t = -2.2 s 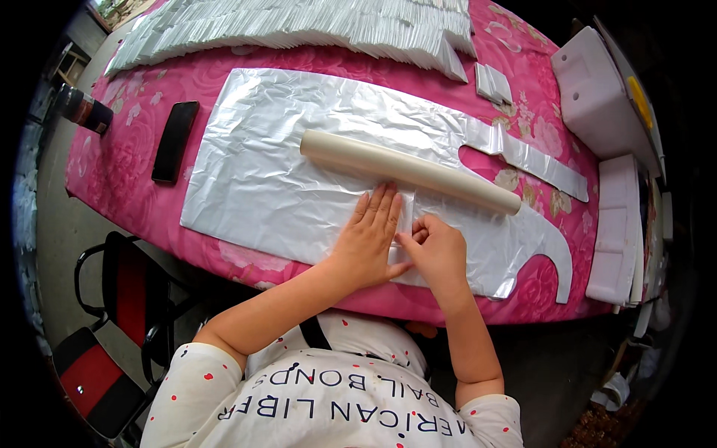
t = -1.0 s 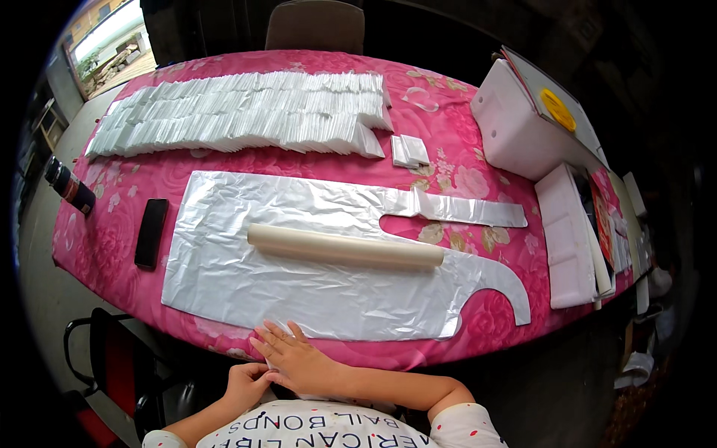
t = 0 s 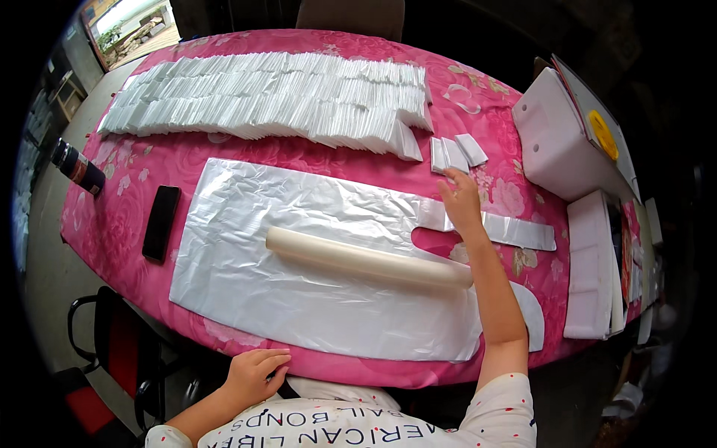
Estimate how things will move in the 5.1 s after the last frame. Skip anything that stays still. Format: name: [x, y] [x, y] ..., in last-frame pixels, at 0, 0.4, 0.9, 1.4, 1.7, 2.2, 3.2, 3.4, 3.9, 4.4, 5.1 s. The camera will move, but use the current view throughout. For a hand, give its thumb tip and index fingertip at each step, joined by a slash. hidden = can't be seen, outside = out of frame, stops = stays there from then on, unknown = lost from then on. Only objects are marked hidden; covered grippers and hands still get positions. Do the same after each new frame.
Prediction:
cream plastic pipe: [367, 260] [351, 286] [394, 311] [396, 317] [401, 323] [394, 317] stops
thin translucent white plastic apron: [325, 274] [325, 274] [325, 274] [362, 270] [360, 272] [332, 254] [321, 257] [323, 256] [332, 266] [317, 248] [303, 253]
left hand: [286, 368]/[289, 359] [341, 348]/[346, 315] [402, 355]/[406, 315] [402, 355]/[407, 319] [418, 347]/[418, 315] [245, 270]/[244, 265] [378, 321]/[384, 288] [380, 321]/[386, 290] [381, 321]/[387, 290] [384, 319]/[389, 286] [373, 322]/[378, 281]
right hand: [438, 184]/[447, 173] [398, 331]/[400, 307] [490, 304]/[498, 284] [524, 305]/[528, 305] [442, 325]/[450, 322] [381, 373]/[403, 364] [402, 264]/[394, 274] [434, 214]/[423, 210] [564, 211]/[561, 197] [247, 282]/[246, 269] [389, 339]/[385, 306]

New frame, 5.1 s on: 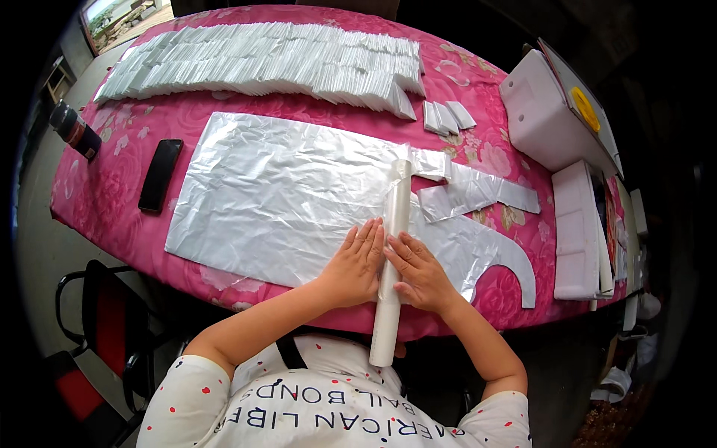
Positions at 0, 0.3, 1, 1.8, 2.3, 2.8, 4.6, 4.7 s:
cream plastic pipe: [393, 263] [332, 252] [234, 207] [326, 179] [331, 188] [300, 190] [337, 202] [355, 210]
thin translucent white plastic apron: [303, 204] [281, 204] [235, 197] [337, 153] [343, 160] [316, 170] [353, 171] [368, 184]
left hand: [373, 269]/[378, 226] [261, 237]/[261, 194] [238, 308]/[212, 269] [295, 318]/[294, 286] [309, 337]/[320, 301] [305, 317]/[307, 286] [318, 342]/[342, 310] [304, 353]/[348, 323]
right hand: [390, 284]/[385, 250] [290, 293]/[270, 259] [208, 211]/[209, 182] [299, 193]/[282, 169] [335, 260]/[296, 197] [330, 246]/[331, 227] [335, 267]/[321, 249] [341, 282]/[323, 256]

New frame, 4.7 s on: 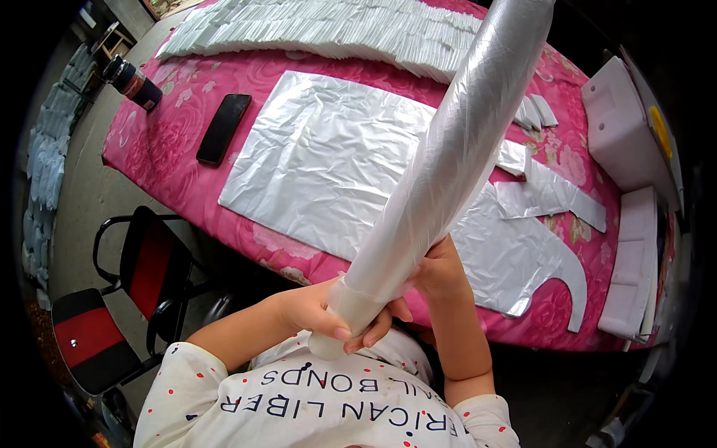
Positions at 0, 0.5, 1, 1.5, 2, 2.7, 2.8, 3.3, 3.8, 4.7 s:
cream plastic pipe: [437, 188] [442, 202] [401, 187] [375, 262] [362, 275] [356, 271] [356, 270] [356, 275] [352, 282] [415, 251]
thin translucent white plastic apron: [454, 162] [476, 163] [425, 153] [423, 231] [395, 253] [392, 249] [392, 249] [391, 253] [442, 232] [446, 216]
left hand: [350, 337]/[402, 310] [337, 290]/[386, 341] [354, 256]/[371, 247] [339, 302]/[338, 292] [335, 311]/[329, 299] [316, 310]/[316, 314] [314, 309]/[316, 315] [308, 306]/[319, 319] [312, 314]/[324, 321] [395, 257]/[410, 233]
right hand: [406, 266]/[391, 234] [414, 307]/[369, 249] [353, 274]/[357, 260] [323, 294]/[328, 277] [428, 220]/[443, 196] [460, 203]/[455, 200] [451, 206]/[449, 208] [448, 213]/[448, 217] [514, 190]/[514, 195] [499, 173]/[500, 178]

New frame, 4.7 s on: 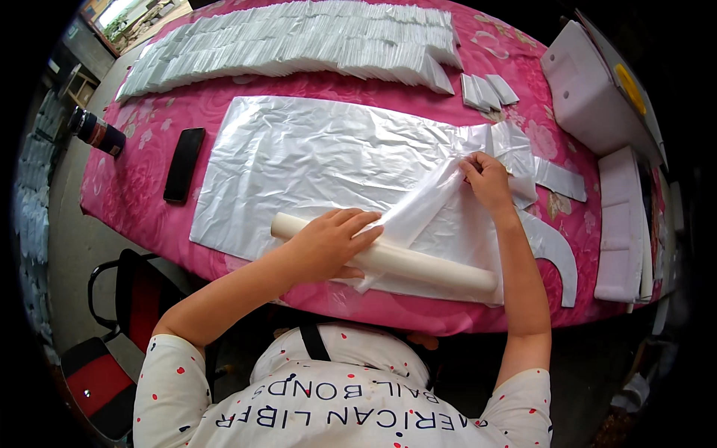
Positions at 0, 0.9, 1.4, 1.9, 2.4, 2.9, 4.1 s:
cream plastic pipe: [383, 258] [389, 261] [490, 209] [409, 249] [414, 164] [402, 199] [402, 199]
thin translucent white plastic apron: [414, 215] [415, 207] [406, 223] [405, 210] [397, 221] [400, 231] [399, 239]
left hand: [365, 267]/[375, 240] [378, 342]/[396, 298] [367, 328]/[394, 285] [382, 326]/[407, 295] [381, 323]/[402, 301] [363, 314]/[388, 308] [366, 286]/[386, 267]
right hand: [462, 162]/[464, 167] [394, 278]/[390, 247] [492, 225]/[504, 201] [422, 267]/[416, 238] [420, 175]/[412, 146] [406, 294]/[378, 275] [406, 277]/[392, 263]

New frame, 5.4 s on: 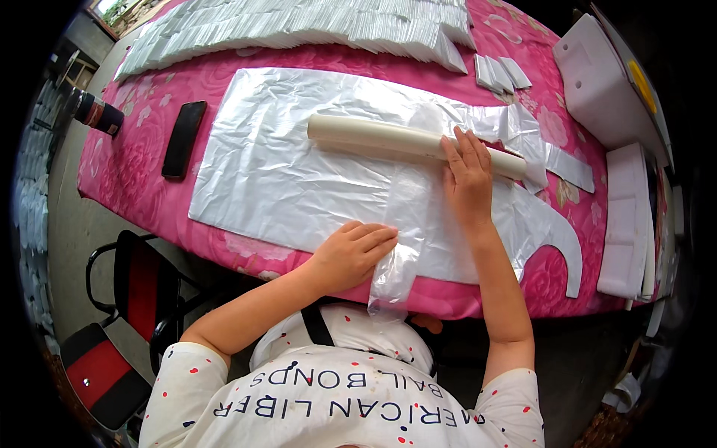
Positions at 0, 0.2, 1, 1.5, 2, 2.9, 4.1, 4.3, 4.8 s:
thin translucent white plastic apron: [408, 208] [406, 209] [417, 206] [419, 187] [422, 204] [409, 230] [417, 210] [419, 210] [409, 232]
left hand: [377, 257]/[395, 241] [378, 256]/[396, 241] [386, 234]/[392, 211] [402, 262]/[410, 215] [402, 250]/[397, 197] [382, 268]/[399, 254] [417, 259]/[409, 207] [412, 245]/[410, 200] [380, 259]/[398, 233]
right hand: [454, 164]/[445, 139] [430, 226]/[406, 200] [413, 234]/[414, 230] [415, 211]/[418, 227] [423, 243]/[422, 232] [418, 263]/[409, 250] [418, 230]/[427, 227] [423, 233]/[428, 204] [431, 263]/[409, 233]

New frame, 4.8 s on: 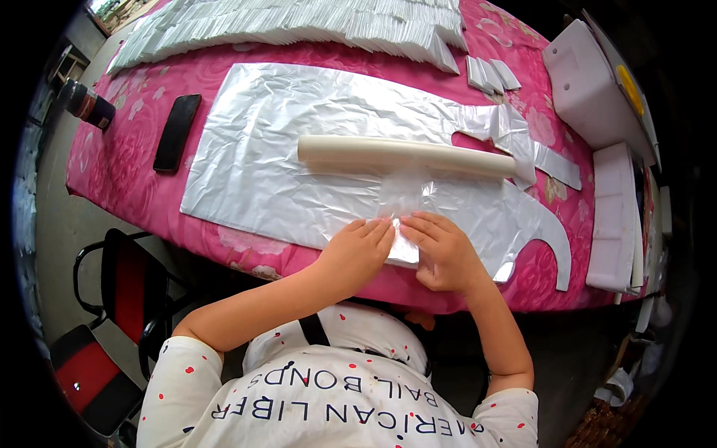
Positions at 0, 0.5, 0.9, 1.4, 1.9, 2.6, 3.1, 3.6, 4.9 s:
thin translucent white plastic apron: [403, 226] [388, 267] [387, 266] [387, 264] [389, 259] [389, 263] [398, 240] [398, 255] [392, 220]
left hand: [375, 254]/[392, 228] [354, 279]/[387, 254] [358, 276]/[384, 259] [356, 275]/[383, 260] [357, 273]/[383, 260] [357, 270]/[383, 257] [374, 243]/[380, 217] [356, 254]/[378, 238] [274, 220]/[289, 216]
right hand: [425, 257]/[404, 227] [408, 274]/[397, 265] [426, 258]/[412, 242] [432, 244]/[420, 230] [409, 206]/[409, 198] [409, 271]/[401, 262] [411, 250]/[411, 258] [419, 267]/[413, 252] [477, 211]/[483, 196]

